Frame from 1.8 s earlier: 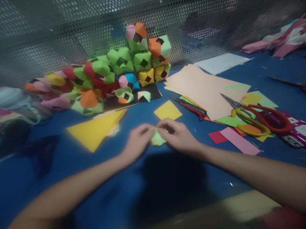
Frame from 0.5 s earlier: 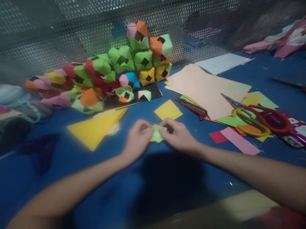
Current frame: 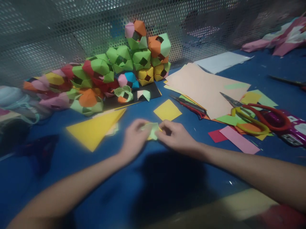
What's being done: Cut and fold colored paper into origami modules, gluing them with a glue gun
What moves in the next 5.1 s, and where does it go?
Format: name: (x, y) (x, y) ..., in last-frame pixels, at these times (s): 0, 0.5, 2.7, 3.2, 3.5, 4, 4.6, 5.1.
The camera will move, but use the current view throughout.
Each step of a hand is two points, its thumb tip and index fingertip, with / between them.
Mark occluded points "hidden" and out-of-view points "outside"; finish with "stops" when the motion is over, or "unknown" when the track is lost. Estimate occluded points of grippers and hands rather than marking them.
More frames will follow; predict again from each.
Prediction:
light green and yellow origami module: (153, 131) (156, 136) hidden (90, 190) (130, 134) (141, 129) stops
dark blue hot glue gun: (41, 149) (41, 149) outside (98, 145) (168, 119) (152, 131) (152, 134) (153, 135)
left hand: (150, 127)/(149, 126) (154, 133)/(153, 132) unknown
right hand: (157, 132)/(161, 134) (158, 132)/(159, 133) (31, 167)/(41, 163) unknown

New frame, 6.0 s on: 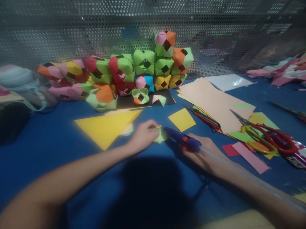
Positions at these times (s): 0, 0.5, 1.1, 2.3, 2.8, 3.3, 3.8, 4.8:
light green and yellow origami module: (160, 134) (160, 134) (161, 135) (161, 135) (156, 131) (165, 148) (175, 165) (175, 167)
dark blue hot glue gun: (184, 140) (184, 140) (184, 139) (188, 138) (182, 130) stops
left hand: (158, 132)/(158, 132) (158, 133)/(158, 132) (158, 134)/(160, 134) (158, 134)/(160, 132) (157, 128)/(153, 126) (167, 144)/(162, 142) (176, 160)/(171, 158) (178, 156)/(173, 159)
right hand: (182, 147)/(186, 152) (181, 145)/(186, 150) (181, 144)/(183, 149) (182, 144)/(183, 148) (179, 134)/(175, 134) (188, 145)/(191, 143) (180, 157)/(181, 162) (184, 157)/(181, 165)

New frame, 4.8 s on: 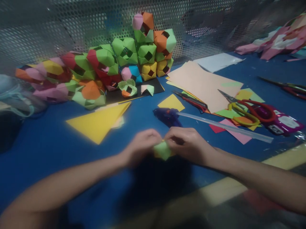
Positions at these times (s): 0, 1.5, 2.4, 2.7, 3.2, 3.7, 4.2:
light green and yellow origami module: (163, 149) (160, 143) (159, 140) (149, 127) (146, 123) (147, 126) (148, 126)
dark blue hot glue gun: (167, 116) (167, 116) (167, 116) (168, 117) (177, 119) (171, 130) (171, 129)
left hand: (164, 139)/(160, 142) (160, 141)/(155, 139) (157, 133)/(154, 135) (148, 123)/(145, 125) (144, 120)/(142, 122) (146, 122)/(144, 125) (145, 123)/(144, 125)
right hand: (169, 139)/(168, 146) (165, 136)/(164, 140) (173, 132)/(169, 139) (176, 129)/(182, 127) (172, 125)/(169, 127) (170, 133)/(170, 134) (171, 132)/(172, 134)

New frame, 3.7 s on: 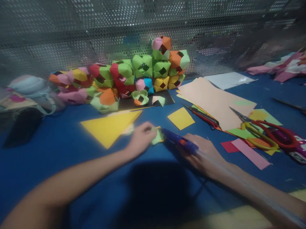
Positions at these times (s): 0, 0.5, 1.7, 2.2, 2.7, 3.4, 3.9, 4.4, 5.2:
light green and yellow origami module: (157, 135) (158, 135) (158, 136) (159, 136) (158, 136) (158, 135) (163, 143) (171, 157) (172, 157)
dark blue hot glue gun: (182, 142) (183, 142) (184, 140) (184, 139) (184, 137) (189, 128) (181, 128) stops
left hand: (156, 131)/(154, 134) (155, 132)/(154, 134) (156, 132)/(154, 134) (156, 132)/(154, 134) (156, 132)/(154, 134) (156, 132)/(153, 134) (162, 138)/(157, 140) (171, 153)/(165, 151) (169, 147)/(168, 150)
right hand: (181, 146)/(180, 147) (182, 145)/(182, 147) (182, 144)/(184, 148) (182, 143)/(185, 147) (180, 142)/(179, 142) (183, 132)/(175, 131) (182, 136)/(187, 135) (174, 150)/(177, 153) (179, 149)/(174, 155)

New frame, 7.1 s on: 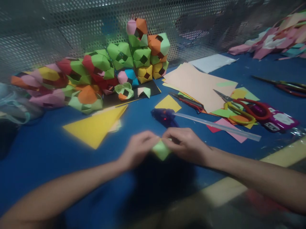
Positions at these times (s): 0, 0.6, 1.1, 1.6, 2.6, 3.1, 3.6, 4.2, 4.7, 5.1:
light green and yellow origami module: (161, 149) (160, 140) (158, 144) (148, 129) (146, 128) stops
dark blue hot glue gun: (164, 117) (164, 117) (164, 117) (164, 117) (165, 127) (167, 129) stops
left hand: (159, 137)/(157, 145) (158, 142)/(150, 142) (158, 138)/(157, 141) (148, 124)/(145, 126) (146, 122)/(144, 125) stops
right hand: (166, 139)/(167, 146) (165, 136)/(169, 144) (163, 138)/(165, 145) (178, 133)/(188, 140) (165, 131)/(167, 133) (166, 135)/(169, 134) (167, 135)/(171, 135) stops

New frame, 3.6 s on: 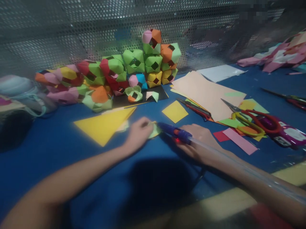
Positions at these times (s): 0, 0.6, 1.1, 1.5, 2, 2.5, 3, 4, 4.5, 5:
light green and yellow origami module: (154, 130) (153, 130) (154, 130) (153, 129) (153, 129) (153, 131) (159, 139) (166, 149) (167, 151) (167, 154)
dark blue hot glue gun: (176, 134) (177, 133) (175, 134) (177, 132) (177, 131) (169, 122) stops
left hand: (153, 126)/(151, 128) (153, 126)/(151, 129) (153, 126)/(151, 130) (153, 125)/(150, 129) (153, 125)/(150, 128) (154, 125)/(150, 128) (161, 133)/(155, 135) (164, 140)/(162, 142) (167, 141)/(164, 143) (168, 150)/(164, 145)
right hand: (174, 139)/(178, 139) (175, 138)/(178, 140) (174, 139)/(178, 140) (175, 138)/(179, 140) (176, 136)/(178, 139) (169, 126)/(167, 124) (184, 138)/(191, 147) (173, 142)/(169, 143) (174, 146)/(167, 150) (169, 146)/(170, 152)

